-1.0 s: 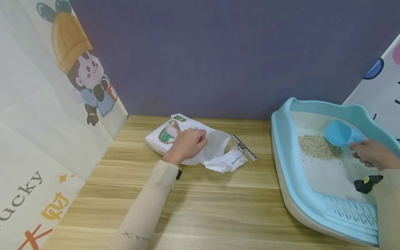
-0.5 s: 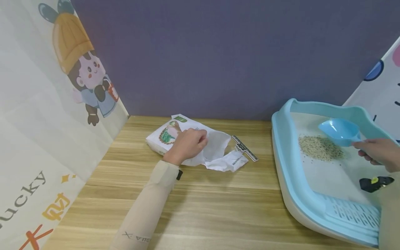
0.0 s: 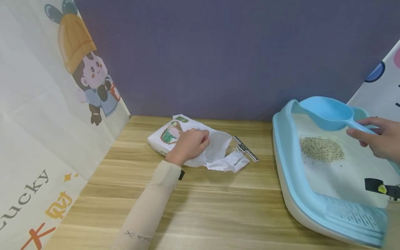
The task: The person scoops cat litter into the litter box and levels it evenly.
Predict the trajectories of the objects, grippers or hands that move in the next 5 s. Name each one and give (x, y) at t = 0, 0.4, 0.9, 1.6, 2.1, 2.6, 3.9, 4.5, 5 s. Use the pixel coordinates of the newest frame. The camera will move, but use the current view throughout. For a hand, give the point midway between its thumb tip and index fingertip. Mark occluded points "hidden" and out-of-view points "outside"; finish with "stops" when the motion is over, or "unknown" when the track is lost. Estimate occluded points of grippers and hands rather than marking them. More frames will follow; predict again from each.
blue plastic scoop: (331, 115) (255, 139) (223, 153) (219, 151) (217, 151) (214, 149) stops
right hand: (359, 128) (280, 147) (238, 156) (232, 155) (228, 156) (221, 153) (223, 157) stops

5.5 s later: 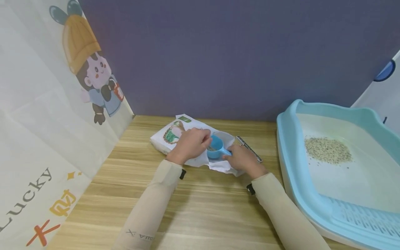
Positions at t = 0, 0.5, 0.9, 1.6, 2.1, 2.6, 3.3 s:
blue plastic scoop: (216, 148) (218, 150) (220, 148) (235, 143) (257, 131) (269, 122) (283, 117)
right hand: (227, 158) (231, 158) (234, 158) (256, 155) (281, 147) (291, 140) (304, 135)

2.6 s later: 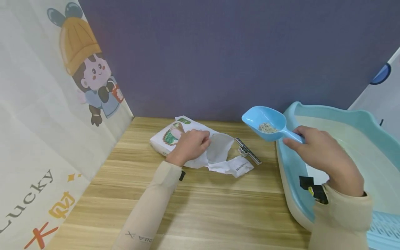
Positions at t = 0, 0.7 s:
blue plastic scoop: (268, 124) (282, 119)
right hand: (290, 142) (302, 137)

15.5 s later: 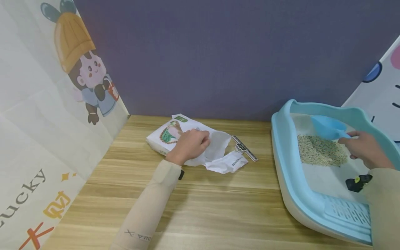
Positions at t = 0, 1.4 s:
blue plastic scoop: (330, 128) (316, 107)
right hand: (352, 138) (334, 121)

